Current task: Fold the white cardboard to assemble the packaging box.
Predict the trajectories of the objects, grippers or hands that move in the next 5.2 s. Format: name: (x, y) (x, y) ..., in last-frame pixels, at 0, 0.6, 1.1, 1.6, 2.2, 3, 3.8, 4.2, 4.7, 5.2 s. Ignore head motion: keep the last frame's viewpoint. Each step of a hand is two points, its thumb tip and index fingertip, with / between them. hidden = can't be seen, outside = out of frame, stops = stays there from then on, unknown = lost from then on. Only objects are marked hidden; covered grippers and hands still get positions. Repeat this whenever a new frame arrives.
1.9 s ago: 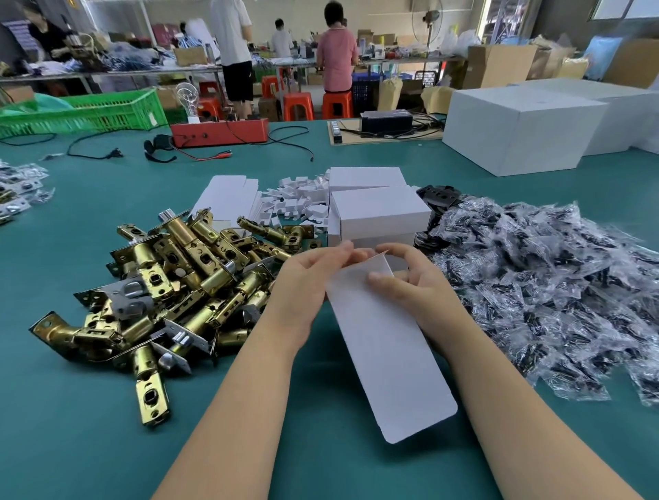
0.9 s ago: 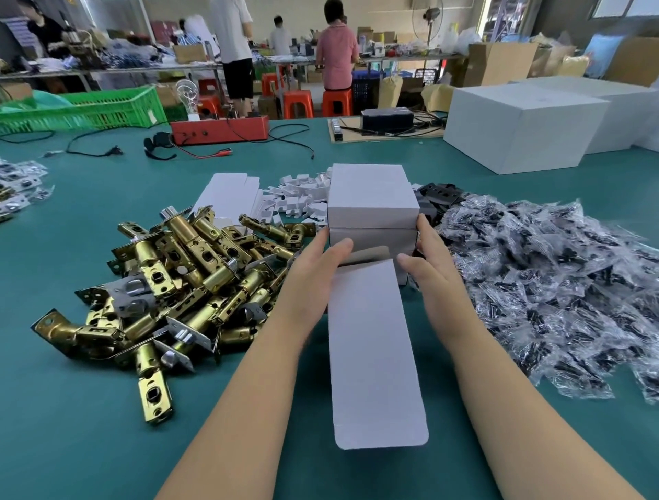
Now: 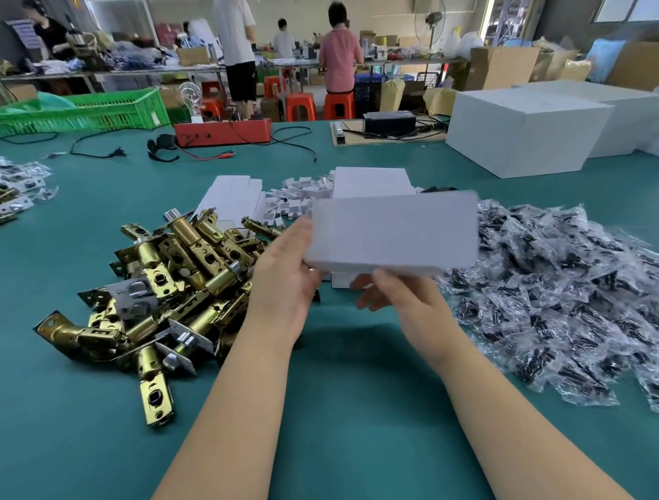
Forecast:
white packaging box: (389, 235) (393, 239) (381, 249) (401, 246) (374, 264) (356, 286) (368, 289) (365, 291) (362, 296) (370, 299)
left hand: (310, 223)/(323, 219) (319, 225)/(329, 201) (301, 227)/(317, 203) (344, 238)/(328, 193) (339, 256)/(351, 264) (330, 231)/(353, 234) (336, 230)/(364, 254) (330, 241)/(340, 266) (335, 251)/(363, 260) (344, 257)/(352, 219)
right hand: (362, 271)/(359, 276) (403, 254)/(386, 247) (376, 275)/(368, 261) (389, 267)/(382, 251) (352, 301)/(387, 219) (365, 272)/(393, 215) (403, 259)/(413, 243) (409, 250)/(407, 230) (390, 261)/(393, 221) (405, 251)/(385, 253)

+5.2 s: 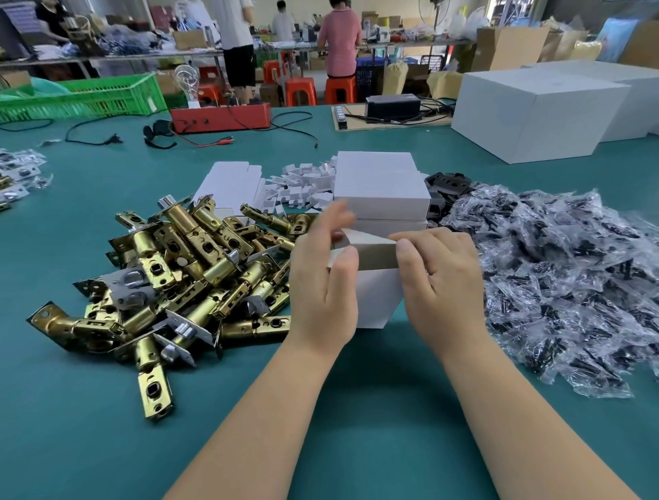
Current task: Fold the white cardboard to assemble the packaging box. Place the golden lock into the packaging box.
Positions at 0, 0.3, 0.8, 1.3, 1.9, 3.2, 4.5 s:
white packaging box: (375, 289) (374, 287) (362, 291) (366, 288) (364, 288) (356, 290) (374, 282)
golden lock latch: hidden hidden hidden hidden hidden (347, 200) (373, 250)
left hand: (348, 245)/(356, 204) (345, 238)/(355, 231) (342, 245)/(358, 255) (308, 228)/(309, 207) (290, 203)/(285, 174) (342, 166)/(339, 137) (308, 222)/(313, 217)
right hand: (412, 237)/(390, 240) (413, 237)/(409, 212) (367, 269)/(378, 237) (359, 278)/(403, 229) (358, 275)/(389, 240) (370, 271)/(384, 225) (397, 272)/(401, 238)

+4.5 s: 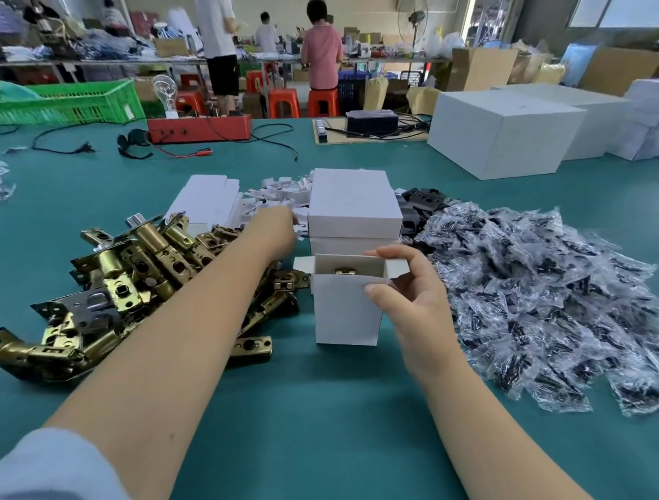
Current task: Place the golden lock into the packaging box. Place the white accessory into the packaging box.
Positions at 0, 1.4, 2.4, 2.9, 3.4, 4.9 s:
white packaging box: (347, 303) (347, 311) (348, 312) (350, 316) (350, 312) (349, 310)
small white plastic accessory: hidden (367, 229) (359, 246) (375, 264) hidden hidden
left hand: (286, 239)/(291, 232) (364, 210)/(386, 204) (358, 227)/(356, 230) (374, 239)/(400, 245) (365, 261)/(374, 254) (375, 286)/(364, 260)
right hand: (370, 292)/(373, 259) (367, 289)/(372, 255) (364, 287)/(372, 252) (366, 285)/(374, 252) (397, 261)/(385, 248) (415, 221)/(414, 217)

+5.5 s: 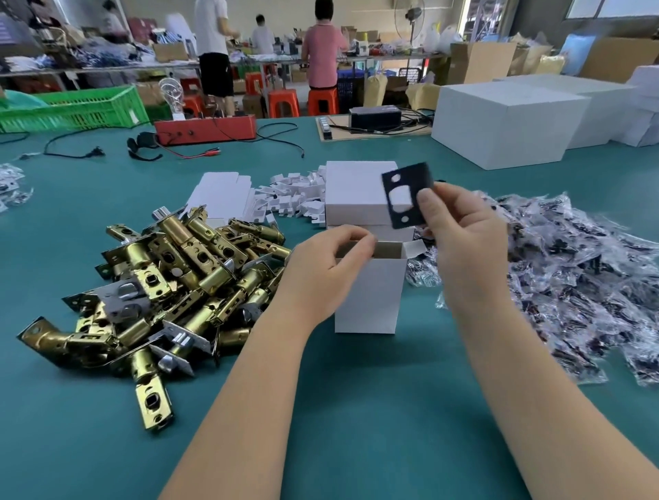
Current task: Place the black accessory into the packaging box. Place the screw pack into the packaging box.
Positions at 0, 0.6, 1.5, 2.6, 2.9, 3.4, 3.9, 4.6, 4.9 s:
white packaging box: (371, 293) (367, 302) (370, 299) (393, 298) (386, 299) (369, 289) stops
left hand: (371, 236)/(381, 244) (393, 271)/(383, 245) (389, 275)/(384, 245) (417, 273)/(390, 226) (396, 268)/(391, 226) (353, 261)/(350, 187) (358, 245)/(367, 205) (363, 250)/(372, 227) (361, 250)/(372, 231)
right hand: (421, 190)/(417, 182) (373, 240)/(364, 251) (408, 272)/(413, 257) (390, 236)/(398, 233) (392, 228)/(373, 259) (393, 236)/(390, 224) (390, 236)/(402, 191) (385, 245)/(379, 246) (379, 245)/(375, 231)

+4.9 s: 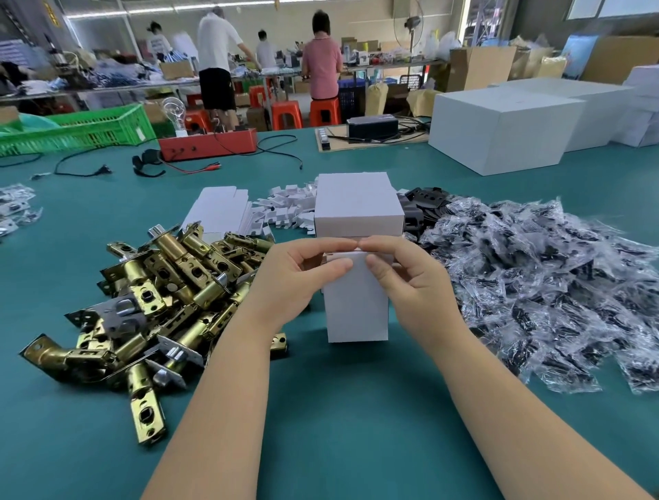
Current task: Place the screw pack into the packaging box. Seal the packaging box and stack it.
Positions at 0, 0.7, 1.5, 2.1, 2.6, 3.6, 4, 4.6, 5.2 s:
white packaging box: (356, 299) (357, 305) (352, 306) (358, 308) (388, 342) (364, 308) (364, 305) (364, 295) (354, 293)
left hand: (349, 262)/(359, 243) (345, 265)/(359, 246) (348, 272)/(361, 246) (354, 275)/(356, 253) (348, 331)/(338, 304) (334, 325)/(315, 351) (331, 320)/(315, 347) (336, 308)/(324, 336) (295, 203)/(294, 222)
right hand: (366, 257)/(360, 243) (365, 258)/(360, 248) (372, 253)/(366, 239) (361, 326)/(357, 253) (376, 327)/(373, 296) (378, 321)/(423, 320) (375, 317)/(419, 318) (376, 302)/(404, 303) (385, 254)/(387, 283)

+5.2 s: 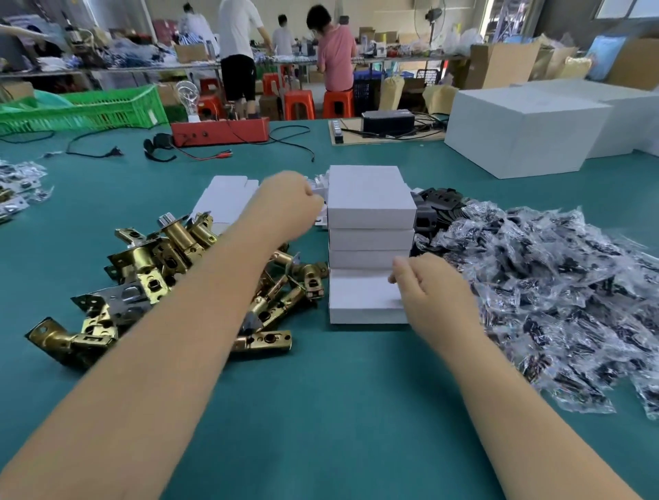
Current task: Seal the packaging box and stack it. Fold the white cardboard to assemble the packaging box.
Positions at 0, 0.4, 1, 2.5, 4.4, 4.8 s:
flat white cardboard blank: (222, 198) (222, 198) (226, 186) (341, 276) (349, 356) (343, 291)
left hand: (307, 198)/(305, 217) (244, 219)/(240, 211) (233, 210)/(238, 204) (331, 252)/(349, 251) (361, 285)/(379, 295) (327, 248)/(336, 255)
right hand: (397, 256)/(396, 286) (380, 271)/(390, 296) (377, 272)/(384, 297) (366, 274)/(379, 249) (392, 272)/(400, 274) (363, 274)/(371, 301)

